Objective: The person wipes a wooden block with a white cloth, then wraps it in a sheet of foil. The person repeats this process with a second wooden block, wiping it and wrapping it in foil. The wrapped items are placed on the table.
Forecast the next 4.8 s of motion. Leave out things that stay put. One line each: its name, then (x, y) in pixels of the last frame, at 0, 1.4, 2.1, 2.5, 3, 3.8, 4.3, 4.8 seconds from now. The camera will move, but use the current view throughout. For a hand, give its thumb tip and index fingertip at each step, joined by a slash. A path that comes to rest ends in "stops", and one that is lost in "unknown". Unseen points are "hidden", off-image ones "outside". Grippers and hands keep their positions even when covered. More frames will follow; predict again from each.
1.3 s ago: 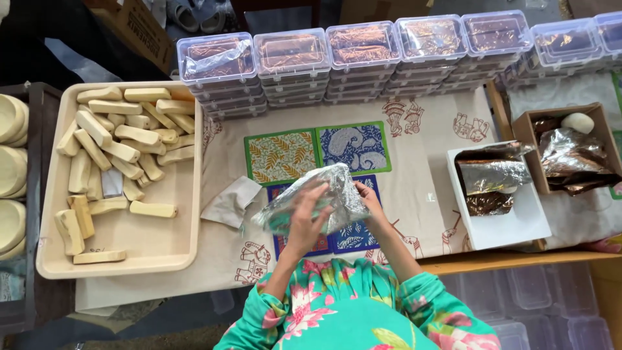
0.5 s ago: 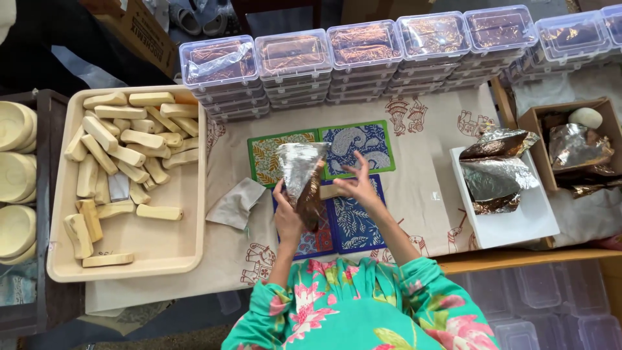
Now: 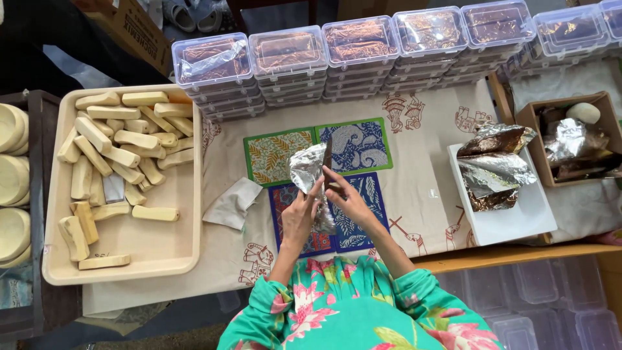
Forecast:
pair of pale wooden blocks: hidden (347, 189) (305, 200) (325, 193) (330, 202) (330, 190) (334, 198) (337, 200)
left hand: (318, 203)/(318, 176) (326, 204)/(320, 183) (325, 198)/(321, 181) (328, 212)/(322, 181) (324, 214)/(325, 193) (326, 202)/(322, 183) (332, 209)/(327, 191) (335, 212)/(333, 192)
right hand: (322, 200)/(327, 166) (344, 193)/(339, 176) (315, 214)/(309, 195) (330, 205)/(332, 188) (335, 202)/(334, 190) (345, 186)/(349, 182) (344, 187)/(359, 164) (344, 166)/(346, 159)

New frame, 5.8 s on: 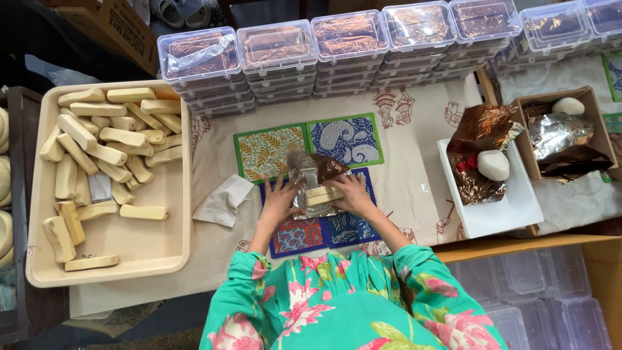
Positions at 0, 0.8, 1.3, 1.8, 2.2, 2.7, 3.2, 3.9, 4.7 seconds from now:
copper and silver foil sheet: (317, 178) (318, 181) (319, 180) (319, 178) (317, 168) (318, 172) (322, 180) (327, 180) (307, 168)
left hand: (304, 215)/(303, 181) (312, 211)/(308, 189) (317, 210)/(306, 193) (317, 217)/(314, 212) (319, 208)/(315, 203) (320, 208)/(315, 182) (313, 205)/(309, 186) (319, 205)/(313, 184) (318, 204)/(312, 186)
right hand: (331, 206)/(326, 185) (333, 209)/(332, 186) (335, 205)/(334, 181) (334, 202)/(336, 181) (330, 214)/(340, 177) (339, 203)/(341, 179) (332, 206)/(340, 180) (334, 192)/(341, 174) (327, 195)/(328, 166)

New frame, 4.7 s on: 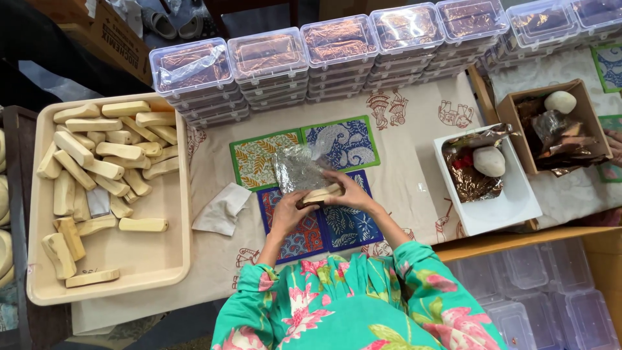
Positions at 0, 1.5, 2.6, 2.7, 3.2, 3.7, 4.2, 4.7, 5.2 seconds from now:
copper and silver foil sheet: (305, 173) (315, 187) (309, 175) (310, 174) (316, 182) (310, 181) (311, 188) (311, 189) (315, 185)
left hand: (317, 207)/(311, 190) (306, 193)/(301, 191) (314, 204)/(315, 183) (313, 202)/(314, 183) (315, 202)/(316, 182) (313, 208)/(312, 185) (304, 211)/(295, 189) (300, 186)/(291, 182) (307, 192)/(301, 174)
right hand: (325, 198)/(325, 170) (325, 186)/(328, 185) (325, 176)/(328, 161) (328, 169)/(335, 150) (334, 175)/(334, 169) (323, 185)/(327, 174) (324, 203)/(323, 178) (324, 204)/(324, 179) (321, 194)/(330, 167)

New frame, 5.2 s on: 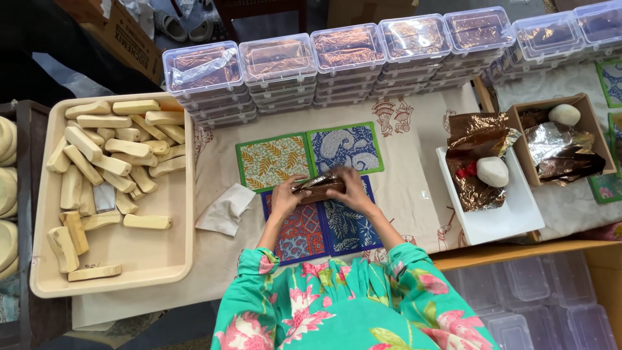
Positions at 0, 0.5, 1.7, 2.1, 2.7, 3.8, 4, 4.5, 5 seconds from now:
left hand: (311, 194)/(306, 175) (310, 193)/(308, 183) (302, 206)/(303, 198) (279, 198)/(274, 198) (293, 189)/(283, 180) (309, 204)/(318, 188) (309, 203)/(319, 188) (310, 188)/(311, 180) (314, 193)/(312, 181)
right hand: (324, 196)/(334, 170) (332, 189)/(330, 181) (335, 198)/(328, 190) (335, 197)/(330, 189) (333, 199)/(330, 191) (339, 188)/(344, 172) (332, 200)/(324, 190) (327, 179)/(324, 177) (326, 179)/(328, 174)

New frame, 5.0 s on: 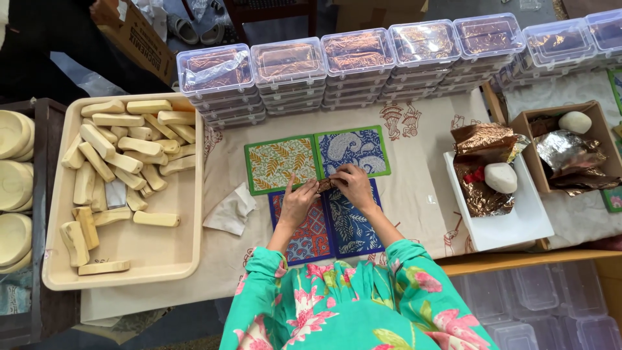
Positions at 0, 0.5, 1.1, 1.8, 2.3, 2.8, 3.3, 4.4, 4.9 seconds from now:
copper and silver foil sheet: (324, 185) (329, 182) (329, 184) (321, 177) (310, 122) (306, 124) (302, 113) (298, 117) (298, 117)
left hand: (319, 195)/(317, 183) (317, 196)/(317, 184) (317, 195)/(316, 184) (314, 188)/(314, 177) (304, 128)/(303, 120) (297, 126)/(297, 116) (290, 128)/(288, 108) (155, 226)/(153, 236) (153, 230)/(155, 215)
right hand: (332, 181)/(333, 176) (347, 169)/(367, 158) (342, 178)/(349, 166) (332, 182)/(327, 171) (322, 123)/(315, 111) (317, 121)/(314, 109) (314, 125)/(316, 104) (315, 196)/(317, 177) (318, 196)/(322, 179)

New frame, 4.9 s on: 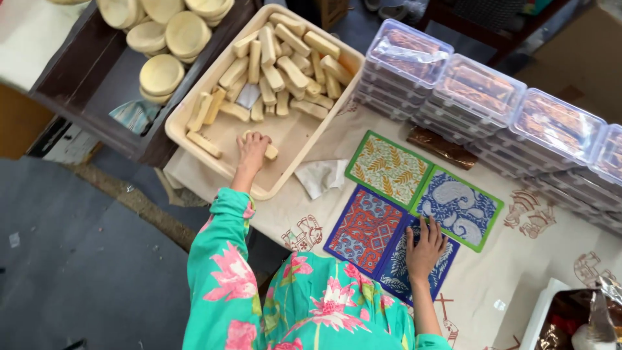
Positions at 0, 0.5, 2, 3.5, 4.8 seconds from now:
pale wooden block: (262, 147) (224, 134) (412, 234) hidden (402, 245)
pale wooden block: (204, 144) (194, 139) (425, 229) hidden (461, 255)
white cloth: (322, 177) (322, 177) (322, 177) (401, 248) (397, 250)
left hand: (260, 152)/(269, 142) (232, 143)/(209, 132) (397, 236)/(409, 222) (399, 239)/(401, 231) (397, 248)/(405, 222)
right hand: (407, 228)/(422, 216) (405, 228)/(419, 217) (452, 245)/(439, 230) (417, 252)/(417, 246) (406, 248)/(400, 243)

